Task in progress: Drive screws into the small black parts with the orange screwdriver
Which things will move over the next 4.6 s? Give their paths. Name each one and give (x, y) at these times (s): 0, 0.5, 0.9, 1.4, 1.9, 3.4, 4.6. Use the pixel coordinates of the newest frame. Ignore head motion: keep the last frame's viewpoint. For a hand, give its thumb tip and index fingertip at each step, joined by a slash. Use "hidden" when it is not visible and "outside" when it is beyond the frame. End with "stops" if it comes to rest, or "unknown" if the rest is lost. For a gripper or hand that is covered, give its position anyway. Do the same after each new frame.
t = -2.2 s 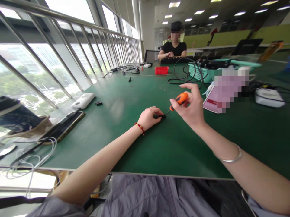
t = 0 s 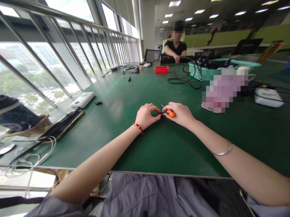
orange and black screwdriver: (168, 112) (171, 108) (169, 111) (169, 111) (168, 113) (171, 111) (191, 91)
small black plastic part: (159, 113) (160, 115) (162, 115) (162, 114) (159, 115) (114, 114) (163, 115)
left hand: (161, 116)/(160, 114) (159, 116)/(159, 117) (160, 114)/(160, 116) (161, 114)/(161, 115) (160, 117)/(160, 116) (113, 113)/(110, 113) (164, 118)/(165, 116)
right hand: (165, 114)/(164, 113) (166, 110)/(164, 107) (164, 114)/(164, 113) (164, 114)/(163, 113) (165, 116)/(163, 115) (167, 114)/(165, 113) (183, 90)/(186, 91)

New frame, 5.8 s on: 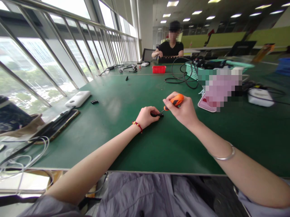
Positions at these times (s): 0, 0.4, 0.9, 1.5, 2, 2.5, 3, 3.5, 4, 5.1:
orange and black screwdriver: (173, 103) (174, 105) (172, 104) (167, 100) (167, 103) (167, 103) (170, 104) (172, 108) (171, 108) (170, 105)
right hand: (164, 101)/(168, 106) (166, 101)/(173, 89) (163, 105)/(170, 88) (164, 105)/(166, 90) (165, 106)/(167, 91) (164, 105)/(166, 93) (164, 105)/(166, 96) (163, 106)/(165, 98) (162, 106)/(164, 101) (165, 103)/(169, 92)

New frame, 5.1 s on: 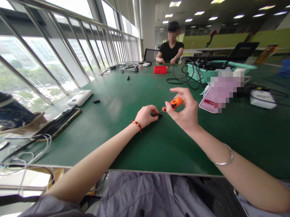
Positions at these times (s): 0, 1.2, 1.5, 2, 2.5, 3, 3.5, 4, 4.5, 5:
right hand: (167, 104)/(171, 92) (168, 102)/(171, 95) (163, 105)/(171, 89) (162, 107)/(170, 89) (162, 107)/(171, 87) (163, 106)/(167, 98) (171, 101)/(175, 108) (170, 100)/(175, 107) (169, 99)/(173, 96) (167, 99)/(171, 97)

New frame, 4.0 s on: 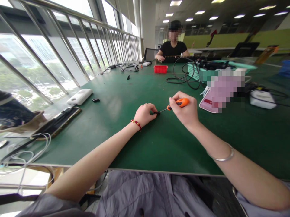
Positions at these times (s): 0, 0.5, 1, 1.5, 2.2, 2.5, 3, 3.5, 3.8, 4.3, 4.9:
orange and black screwdriver: (176, 105) (176, 105) (176, 106) (176, 102) (175, 106) (176, 106) (198, 95) (189, 99) (183, 102) (180, 105) (180, 105)
right hand: (170, 99)/(175, 106) (169, 99)/(173, 95) (168, 99)/(172, 96) (169, 98)/(174, 92) (168, 101)/(170, 102) (169, 99)/(171, 97) (202, 86)/(194, 92) unknown

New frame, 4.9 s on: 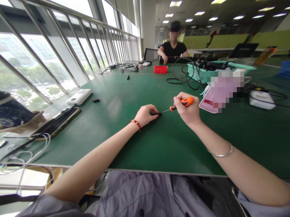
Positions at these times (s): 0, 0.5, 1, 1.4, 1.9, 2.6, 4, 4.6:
orange and black screwdriver: (180, 105) (179, 104) (178, 102) (176, 103) (178, 104) (174, 98) (161, 121) (161, 121)
small black plastic part: (157, 113) (157, 113) (157, 113) (157, 113) (157, 114) (156, 113) (154, 113) (151, 111)
right hand: (174, 98)/(178, 107) (170, 99)/(175, 94) (170, 100)/(178, 88) (171, 101)/(174, 93) (171, 99)/(173, 97) (171, 100)/(175, 89) (164, 107)/(165, 106) (166, 119)/(158, 122)

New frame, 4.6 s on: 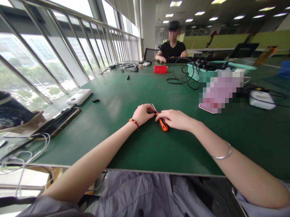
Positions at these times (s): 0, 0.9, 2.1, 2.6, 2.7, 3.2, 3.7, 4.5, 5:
orange and black screwdriver: (161, 121) (163, 109) (167, 107) (163, 112) (163, 112) (163, 112) (163, 112) (165, 111) (170, 106)
small black plastic part: (151, 112) (148, 110) (155, 113) stops
left hand: (155, 115)/(155, 114) (148, 112)/(147, 111) (155, 115)/(156, 114) (156, 115)/(156, 114) (156, 115)/(157, 114) (156, 115)/(156, 114) (156, 115)/(157, 114) (155, 114)/(155, 111) (156, 115)/(154, 115)
right hand: (165, 119)/(157, 122) (164, 113)/(161, 108) (164, 109)/(162, 108) (160, 115)/(159, 113) (160, 115)/(159, 113) (160, 114)/(159, 113) (160, 115)/(159, 113) (160, 113)/(160, 113) (165, 108)/(164, 107)

